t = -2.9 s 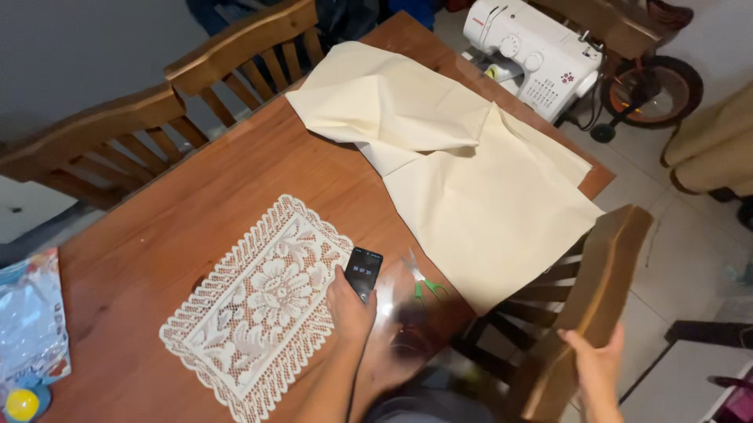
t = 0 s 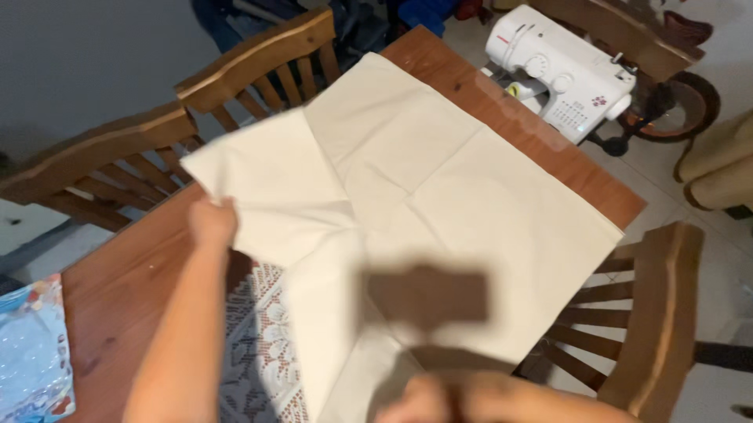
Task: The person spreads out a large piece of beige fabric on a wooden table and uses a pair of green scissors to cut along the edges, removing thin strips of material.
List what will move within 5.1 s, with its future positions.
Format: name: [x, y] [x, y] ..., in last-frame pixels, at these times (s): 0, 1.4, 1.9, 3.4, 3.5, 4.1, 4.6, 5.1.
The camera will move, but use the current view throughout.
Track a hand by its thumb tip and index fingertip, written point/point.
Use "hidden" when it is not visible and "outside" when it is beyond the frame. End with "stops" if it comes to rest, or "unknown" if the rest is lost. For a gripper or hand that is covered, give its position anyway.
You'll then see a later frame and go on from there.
large beige fabric: [406, 217] [366, 246] [376, 254] [376, 256] [379, 262] [378, 258] [378, 258] [380, 250]
green-handled scissors: hidden hidden hidden [466, 364] [471, 377] outside [496, 332] [572, 270]
left hand: [233, 201]/[223, 205] outside/[440, 376] [438, 385]/[426, 355] [450, 399]/[455, 379] [461, 412]/[461, 389] outside outside [311, 375]/[287, 353]
right hand: [401, 406]/[395, 411] [486, 366]/[480, 369] [469, 362]/[463, 334] [463, 369]/[485, 353] [471, 382]/[491, 363] outside [480, 342]/[498, 330] [559, 279]/[580, 279]

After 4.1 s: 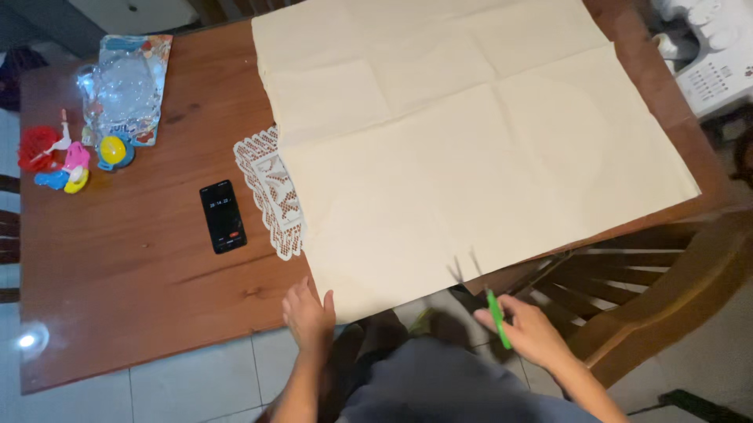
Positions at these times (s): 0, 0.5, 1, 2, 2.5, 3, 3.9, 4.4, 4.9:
large beige fabric: [453, 112] [453, 112] [457, 106] [469, 94] [465, 95] [469, 121] [464, 131] [466, 135] [462, 136]
green-handled scissors: [491, 300] [529, 218] [621, 216] [633, 226] [458, 275] [397, 363] [363, 334] [361, 335] [352, 326]
left hand: [329, 292]/[304, 279] [339, 278]/[323, 262] [341, 204]/[329, 178] [380, 143]/[374, 112] [338, 244]/[321, 246] [349, 296]/[347, 294] [354, 304]/[357, 309] [351, 304]/[354, 313] [347, 306]/[350, 313]
right hand: [479, 313]/[492, 324] [506, 228]/[526, 229] [602, 224]/[622, 232] [624, 237]/[630, 243] [448, 287]/[456, 289] [378, 367]/[395, 380] [352, 343]/[364, 366] [350, 346]/[365, 368] [336, 335]/[346, 350]

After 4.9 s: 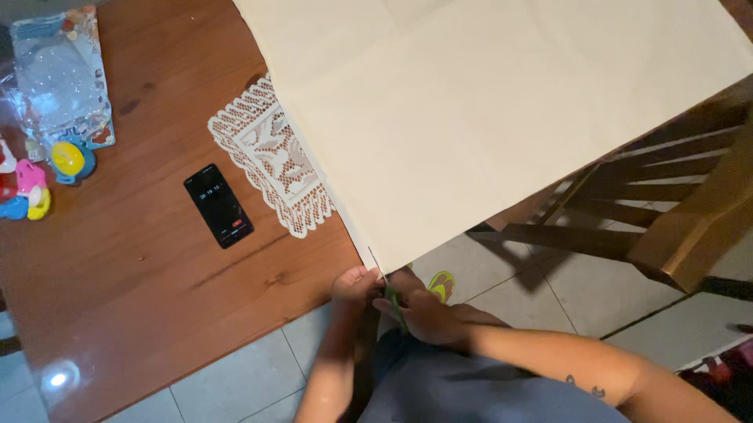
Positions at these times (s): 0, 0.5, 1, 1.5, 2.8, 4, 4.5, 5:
large beige fabric: [476, 35] [473, 34] [467, 24] [467, 23] [455, 19] [453, 9] outside outside
green-handled scissors: [389, 290] [385, 284] [381, 273] [379, 266] [352, 230] [335, 203] [337, 202] [332, 190]
left hand: [377, 271]/[382, 278] [381, 276]/[383, 281] [379, 277]/[381, 274] [376, 284]/[381, 280] [379, 281]/[373, 287] [387, 285]/[372, 295] [337, 234]/[344, 240] [330, 193]/[329, 205]
right hand: [375, 304]/[388, 317] [372, 295]/[390, 315] [370, 285]/[391, 309] [368, 275]/[380, 284] [337, 238]/[360, 255] [322, 210]/[347, 236] [325, 212]/[350, 239] [316, 199]/[340, 225]

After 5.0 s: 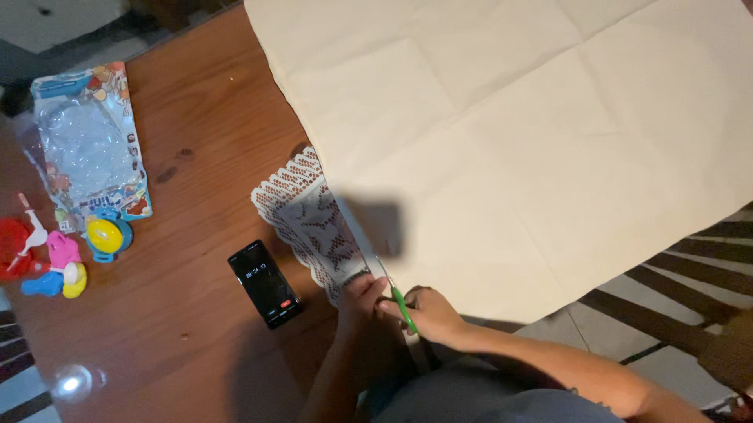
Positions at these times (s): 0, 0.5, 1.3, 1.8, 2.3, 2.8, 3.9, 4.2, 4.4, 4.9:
green-handled scissors: [395, 291] [397, 298] [379, 266] [375, 258] [365, 241] [355, 224] [342, 203] [340, 199] [337, 196] [330, 183]
left hand: [386, 280]/[384, 293] [382, 285]/[384, 280] [383, 283]/[389, 297] [385, 289]/[389, 301] [387, 289]/[382, 304] [389, 287]/[373, 304] [390, 291]/[376, 307] [390, 289]/[380, 305] [390, 287]/[379, 303] [390, 287]/[387, 303]
right hand: [381, 305]/[405, 329] [386, 309]/[403, 329] [376, 276]/[399, 304] [365, 268]/[387, 294] [352, 252]/[381, 280] [340, 230]/[365, 258] [324, 211]/[358, 230] [323, 207]/[354, 231] [320, 203]/[351, 226] [311, 189]/[337, 212]

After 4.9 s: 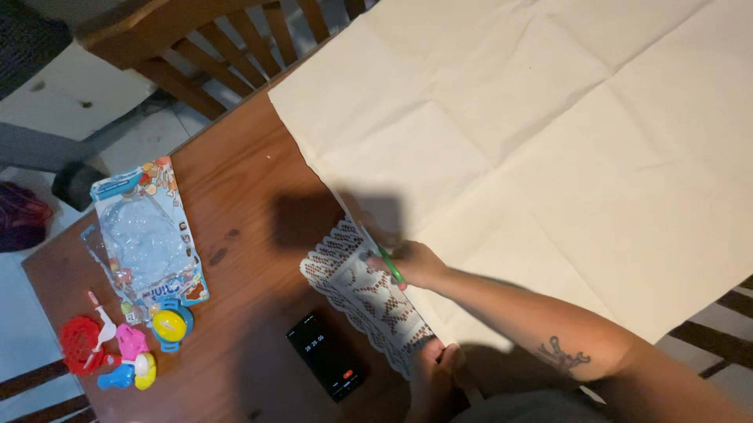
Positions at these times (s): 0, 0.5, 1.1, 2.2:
green-handled scissors: [382, 253] [372, 245] [361, 227] [341, 208]
left hand: [454, 346]/[454, 364] [455, 346]/[459, 356] [457, 344]/[460, 346] [457, 341]/[455, 356]
right hand: [365, 261]/[393, 281] [349, 244]/[371, 242] [341, 234]/[360, 218] [323, 214]/[340, 223]

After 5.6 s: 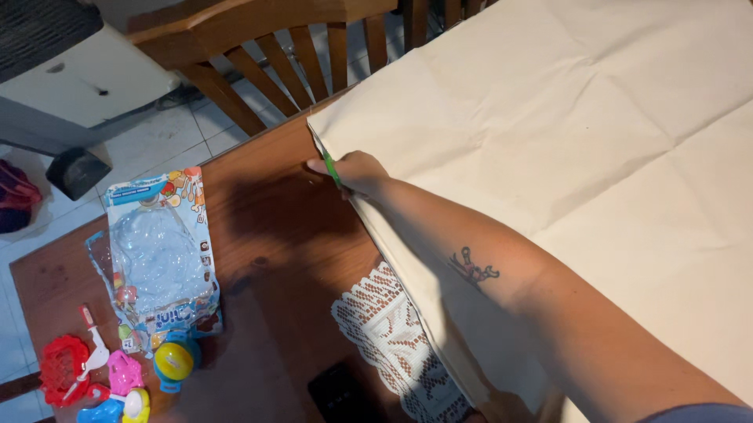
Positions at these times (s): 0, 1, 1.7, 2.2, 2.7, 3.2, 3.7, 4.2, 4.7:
large beige fabric: hidden hidden [606, 205] [606, 205] [606, 205] [611, 208] [605, 212] [605, 247] [579, 253]
green-handled scissors: [327, 160] [323, 147] [468, 204] [674, 367] outside [670, 422] outside outside outside
thin beige fabric strip: hidden hidden hidden [242, 387] [240, 290] [239, 317] stops
right hand: [309, 167]/[339, 190] [307, 156]/[333, 170] [447, 215]/[457, 250] [644, 376]/[634, 411] outside outside/[668, 413] outside outside outside

